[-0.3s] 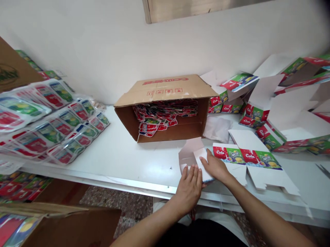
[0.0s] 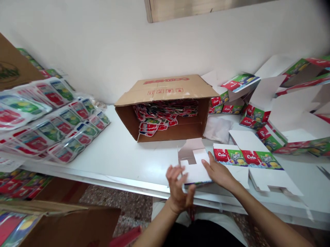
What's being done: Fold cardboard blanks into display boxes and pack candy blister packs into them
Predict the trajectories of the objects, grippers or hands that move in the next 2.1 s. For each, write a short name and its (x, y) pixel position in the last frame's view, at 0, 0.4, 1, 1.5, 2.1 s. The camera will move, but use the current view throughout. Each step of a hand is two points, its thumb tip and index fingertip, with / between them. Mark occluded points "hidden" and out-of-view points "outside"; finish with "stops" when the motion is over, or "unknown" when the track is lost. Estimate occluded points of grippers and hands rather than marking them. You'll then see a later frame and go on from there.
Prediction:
Cola/Sprite cardboard display box: (195, 165) (195, 166) (201, 167) (197, 172) (198, 173)
left hand: (192, 181)/(187, 170) (186, 159)/(180, 151) (189, 160)/(182, 150) (197, 183)/(179, 157) (198, 186)/(179, 158)
right hand: (204, 159)/(210, 152) (206, 163)/(210, 156) (214, 141)/(210, 145) (199, 164)/(194, 152) (199, 164)/(191, 151)

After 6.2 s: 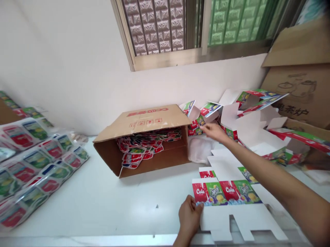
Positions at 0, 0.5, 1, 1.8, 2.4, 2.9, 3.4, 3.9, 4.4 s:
Cola/Sprite cardboard display box: (190, 113) (201, 85) (220, 93) (226, 98) stops
Cola/Sprite cardboard display box: (227, 196) hidden hidden (195, 193) (175, 180) (184, 191) (184, 187) (186, 196) (183, 199)
right hand: (200, 128)/(202, 133) (208, 87)/(205, 90) (232, 100)/(233, 97) (199, 211)/(191, 176) (190, 182)/(185, 159) (196, 197)/(193, 195) (194, 186)/(193, 196) (198, 177)/(191, 173) (186, 183)/(190, 177)

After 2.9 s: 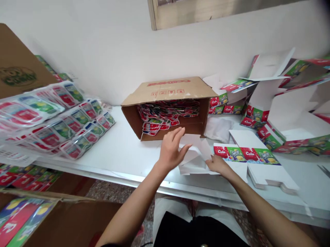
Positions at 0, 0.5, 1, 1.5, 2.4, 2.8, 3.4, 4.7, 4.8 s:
Cola/Sprite cardboard display box: (196, 156) (198, 153) (199, 160) (195, 162) (196, 169) (197, 173) (197, 172) (199, 170) (205, 167)
left hand: (187, 150)/(185, 136) (199, 172)/(199, 158) (198, 172)/(202, 161) (199, 179)/(203, 169) (184, 159)/(178, 147) (187, 161)/(179, 147) (192, 181)/(180, 154) (185, 174)/(179, 157) (188, 173)/(180, 153)
right hand: (207, 162)/(204, 161) (208, 153)/(204, 161) (214, 146)/(206, 143) (199, 151)/(203, 147) (203, 156)/(205, 154) (197, 156)/(194, 151) (196, 161)/(195, 152) (215, 149)/(206, 151) (222, 155)/(214, 155)

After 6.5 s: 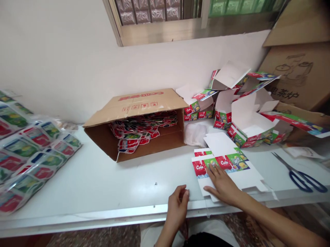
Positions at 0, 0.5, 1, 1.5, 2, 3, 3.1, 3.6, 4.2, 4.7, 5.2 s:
Cola/Sprite cardboard display box: (222, 167) (197, 172) (185, 175) (174, 175) (199, 144) (180, 149) (182, 150) (186, 174) (182, 160) stops
flat Cola/Sprite cardboard blank: hidden hidden hidden (187, 195) (151, 178) (149, 176) stops
left hand: (190, 189)/(188, 186) (172, 168)/(177, 171) unknown
right hand: (205, 187)/(205, 169) (204, 188)/(198, 168) (190, 193)/(182, 160) (187, 168)/(178, 158) (203, 146)/(201, 145) (199, 147)/(189, 134) (199, 145)/(192, 136) (200, 169)/(200, 174) (193, 173)/(199, 178) (193, 152)/(194, 149) (185, 156)/(189, 151)

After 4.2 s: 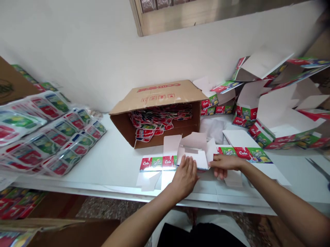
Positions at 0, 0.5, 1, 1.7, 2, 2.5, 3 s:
Cola/Sprite cardboard display box: (196, 152) (197, 155) (196, 155) (195, 165) (197, 166) (197, 171) (197, 173)
left hand: (200, 176)/(197, 161) (195, 178)/(201, 169) (195, 177)/(201, 168) (182, 157)/(178, 149) (185, 158)/(180, 149) (197, 181)/(180, 158) (197, 183)/(179, 161)
right hand: (206, 166)/(211, 172) (208, 146)/(208, 143) (198, 149)/(203, 145) (201, 158)/(205, 153) (210, 143)/(206, 148) (196, 163)/(194, 153) (195, 165)/(193, 152)

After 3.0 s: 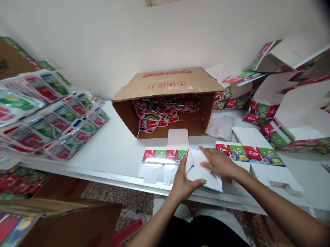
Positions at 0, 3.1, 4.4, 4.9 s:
Cola/Sprite cardboard display box: (203, 170) (202, 176) (192, 170) (190, 170)
left hand: (204, 181)/(185, 156) (192, 196)/(182, 174) (199, 184)/(199, 177) (199, 180)/(199, 179)
right hand: (202, 162)/(200, 147) (203, 178)/(198, 178) (198, 178)/(195, 172) unknown

